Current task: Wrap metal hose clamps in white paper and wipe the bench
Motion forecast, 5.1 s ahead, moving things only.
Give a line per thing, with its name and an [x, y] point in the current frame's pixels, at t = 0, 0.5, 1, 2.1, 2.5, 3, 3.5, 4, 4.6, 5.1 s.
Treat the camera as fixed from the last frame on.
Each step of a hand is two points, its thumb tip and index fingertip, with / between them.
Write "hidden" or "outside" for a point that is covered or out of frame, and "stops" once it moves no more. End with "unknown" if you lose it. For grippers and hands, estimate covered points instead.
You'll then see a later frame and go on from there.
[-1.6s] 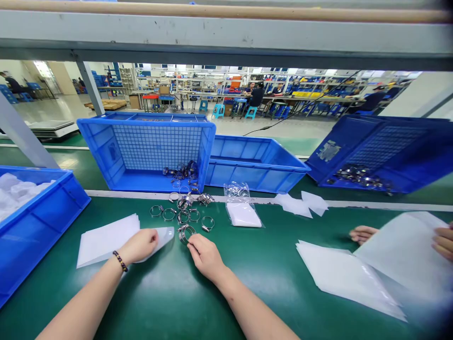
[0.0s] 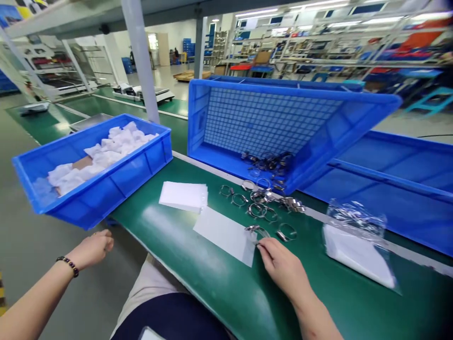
white paper pouch: [225, 235] [225, 235] [225, 228] [224, 235] [222, 235] [220, 235] [221, 233] [249, 222] [239, 236] [232, 247]
left hand: [103, 250]/[109, 252] [111, 244]/[111, 249] [211, 227]/[208, 236] [240, 228]/[238, 230] [240, 229]/[237, 232] [241, 219]/[243, 218] [242, 217]/[236, 220] [250, 207]/[248, 214] [256, 215]/[250, 218] [257, 222]/[244, 219]
right hand: [261, 246]/[258, 245] [266, 246]/[261, 244] [267, 242]/[261, 242] [262, 250]/[259, 255] [255, 250]/[246, 239] [254, 248]/[245, 231] [252, 242]/[260, 223] [249, 238]/[258, 219] [257, 233]/[250, 229] [252, 236]/[246, 233]

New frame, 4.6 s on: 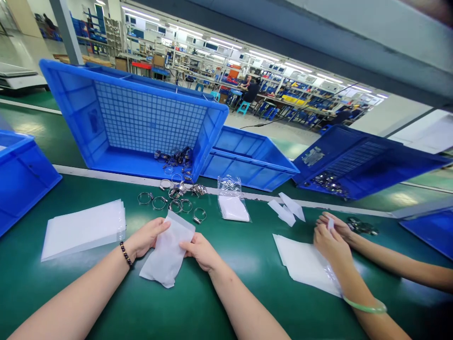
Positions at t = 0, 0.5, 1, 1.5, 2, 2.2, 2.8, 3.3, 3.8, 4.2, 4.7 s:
white paper pouch: [168, 249] [164, 265] [168, 261] [162, 265] [163, 265] [163, 264] [169, 255] stops
right hand: [177, 244]/[174, 239] [174, 249]/[171, 245] [192, 229]/[193, 223] [171, 224]/[169, 223] [175, 222]/[172, 226] [177, 220]/[175, 223] [209, 207]/[209, 213] [226, 207]/[227, 214] [213, 209]/[215, 212] [216, 204]/[217, 198] [226, 203]/[225, 201]

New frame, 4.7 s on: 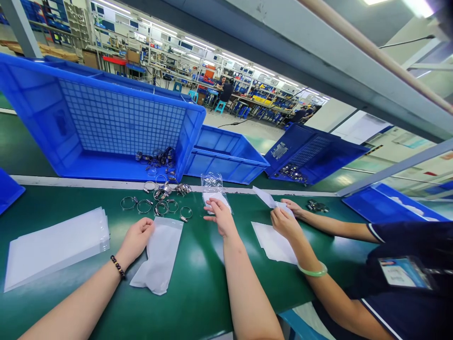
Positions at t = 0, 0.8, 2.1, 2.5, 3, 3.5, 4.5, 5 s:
white paper pouch: [159, 256] [160, 255] [164, 250] [165, 253] [166, 248] [160, 271] stops
left hand: [157, 226]/[155, 231] [158, 224]/[153, 229] [154, 264]/[150, 260] [163, 233]/[158, 240] [160, 243]/[152, 242] [159, 265]/[149, 265] [158, 252]/[151, 251] [156, 253]/[151, 250]
right hand: [210, 201]/[209, 199] [175, 241]/[176, 239] [177, 238]/[177, 239] [178, 236]/[180, 238] [180, 236]/[179, 235] [173, 248]/[175, 250] [171, 247]/[176, 248] [170, 253]/[166, 245]

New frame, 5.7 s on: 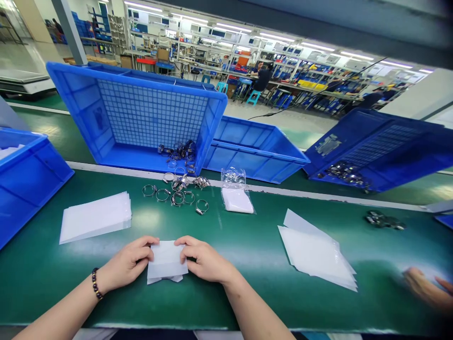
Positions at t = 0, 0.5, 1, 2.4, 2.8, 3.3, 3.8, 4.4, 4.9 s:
left hand: [145, 256]/[150, 265] [143, 256]/[149, 266] [144, 258]/[150, 268] [147, 267]/[150, 267] [140, 264]/[153, 250] [154, 268]/[161, 239] [159, 271]/[161, 237] [152, 259]/[158, 242] [168, 230]/[171, 218]
right hand: [189, 262]/[182, 267] [187, 265]/[181, 270] [185, 265]/[179, 270] [177, 264]/[180, 256] [177, 265]/[177, 252] [165, 271]/[165, 239] [168, 272]/[166, 236] [175, 256]/[173, 234] [182, 236]/[177, 234]

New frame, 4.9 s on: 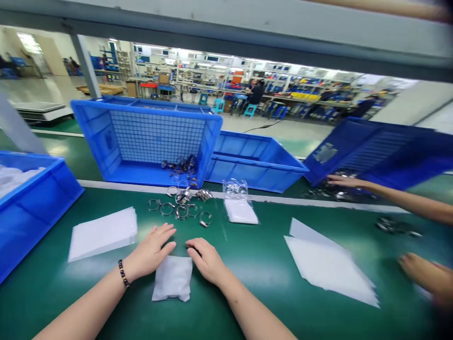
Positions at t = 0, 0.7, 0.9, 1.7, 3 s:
left hand: [176, 243]/[178, 232] [178, 231]/[182, 233] [178, 231]/[181, 233] [175, 245]/[179, 246] [158, 249]/[166, 245]
right hand: [189, 250]/[185, 248] [205, 234]/[208, 218] [202, 235]/[205, 218] [201, 240]/[201, 233] [202, 241]/[202, 237]

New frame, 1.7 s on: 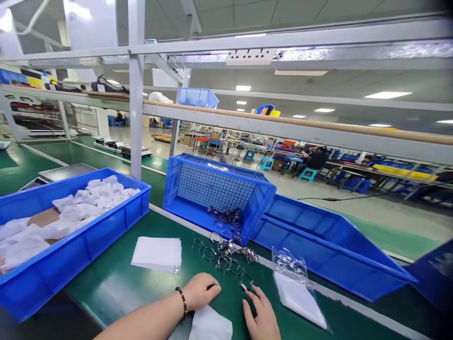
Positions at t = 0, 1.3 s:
left hand: [219, 288]/[222, 293] [212, 279]/[217, 280]

